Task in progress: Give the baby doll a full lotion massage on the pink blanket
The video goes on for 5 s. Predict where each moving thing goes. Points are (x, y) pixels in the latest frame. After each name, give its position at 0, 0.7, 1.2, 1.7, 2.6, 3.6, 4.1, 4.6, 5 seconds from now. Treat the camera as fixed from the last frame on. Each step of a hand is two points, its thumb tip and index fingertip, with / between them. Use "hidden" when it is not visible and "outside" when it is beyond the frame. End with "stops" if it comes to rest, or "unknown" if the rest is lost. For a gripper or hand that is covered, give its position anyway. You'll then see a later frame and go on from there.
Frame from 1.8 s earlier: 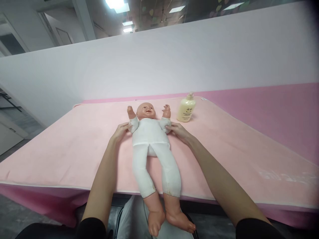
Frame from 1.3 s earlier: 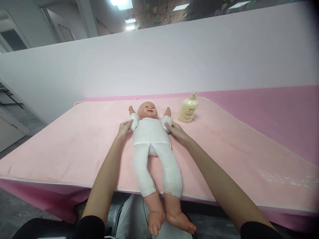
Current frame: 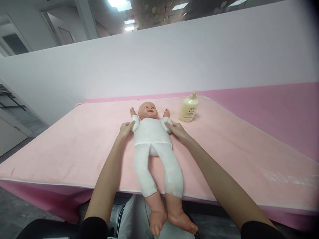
left hand: (135, 121)/(134, 128) (136, 131)/(138, 125) (132, 133)/(133, 130) (135, 122)/(135, 126) (133, 132)/(133, 129) (137, 129)/(138, 125) (134, 129)/(137, 125) (135, 121)/(134, 127) (136, 124)/(137, 124)
right hand: (164, 123)/(163, 125) (166, 132)/(164, 128) (171, 132)/(167, 131) (165, 123)/(164, 125) (168, 131)/(166, 129) (167, 130)/(164, 127) (169, 130)/(167, 127) (164, 123)/(164, 126) (166, 127)/(164, 127)

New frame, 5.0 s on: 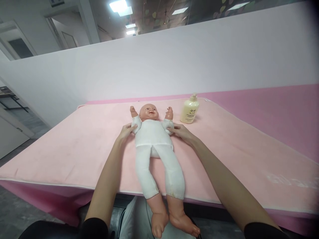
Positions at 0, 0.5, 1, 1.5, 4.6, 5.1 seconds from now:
left hand: (138, 126)/(139, 126) (135, 132)/(137, 128) (137, 123)/(138, 127) (138, 129)/(140, 125) (127, 128)/(127, 118) (146, 172)/(155, 160)

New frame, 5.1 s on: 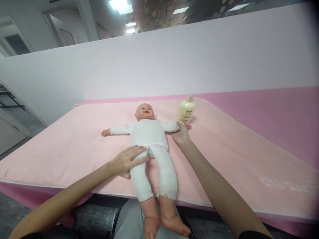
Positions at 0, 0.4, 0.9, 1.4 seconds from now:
left hand: (140, 174)/(149, 162) (147, 202)/(157, 215) (142, 178)/(145, 186) unknown

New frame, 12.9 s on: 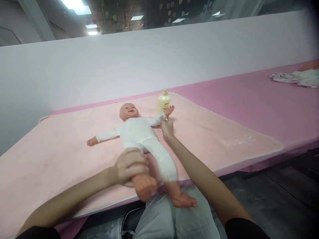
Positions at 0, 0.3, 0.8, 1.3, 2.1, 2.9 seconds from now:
left hand: (146, 186)/(147, 169) (138, 147)/(136, 138) (147, 167)/(144, 156) (153, 193)/(156, 180) (149, 190)/(151, 172) (135, 155)/(142, 155)
right hand: (161, 117)/(161, 114) (151, 122)/(148, 115) (156, 119)/(155, 113) (160, 117)/(160, 116) (161, 117)/(161, 116) (173, 197)/(176, 177)

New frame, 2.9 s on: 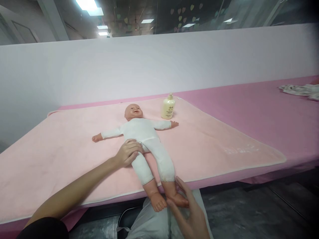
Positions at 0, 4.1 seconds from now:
left hand: (138, 153)/(144, 154) (119, 124)/(115, 113)
right hand: (171, 196)/(176, 178) (167, 146)/(173, 148)

